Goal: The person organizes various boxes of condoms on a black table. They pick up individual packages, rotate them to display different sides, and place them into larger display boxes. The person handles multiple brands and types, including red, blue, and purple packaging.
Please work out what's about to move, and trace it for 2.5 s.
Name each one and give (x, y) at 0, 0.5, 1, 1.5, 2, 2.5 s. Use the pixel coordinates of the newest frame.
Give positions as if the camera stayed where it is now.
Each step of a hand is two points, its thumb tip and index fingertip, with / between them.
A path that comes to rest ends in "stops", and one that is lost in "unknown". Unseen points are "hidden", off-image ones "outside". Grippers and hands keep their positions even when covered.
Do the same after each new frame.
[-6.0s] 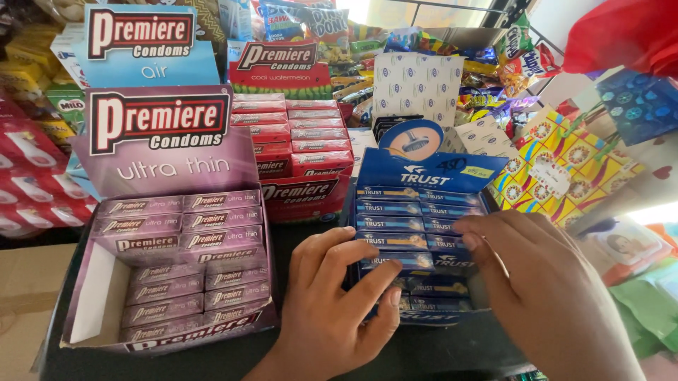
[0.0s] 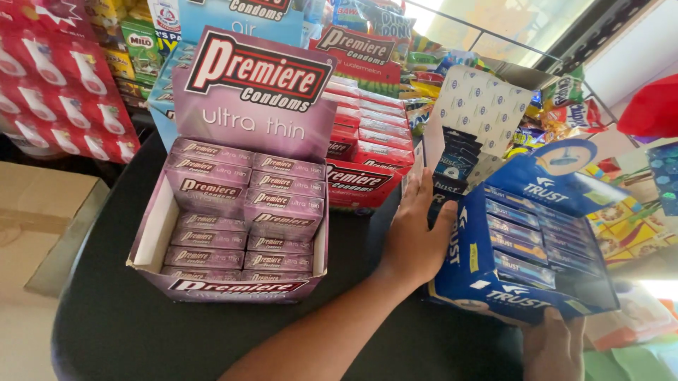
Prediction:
blue Trust condom display box: (521, 246) (511, 231) (516, 234) stops
left hand: (453, 203)/(422, 167) (488, 228)/(458, 181) (497, 239)/(487, 214) (503, 243)/(488, 235) (498, 247)/(489, 231) (497, 243)/(487, 230)
right hand: (548, 350)/(571, 329) (565, 269)/(577, 234) (560, 246)/(572, 226) (537, 242)/(552, 229) (539, 249)/(547, 220) (551, 244)/(546, 208)

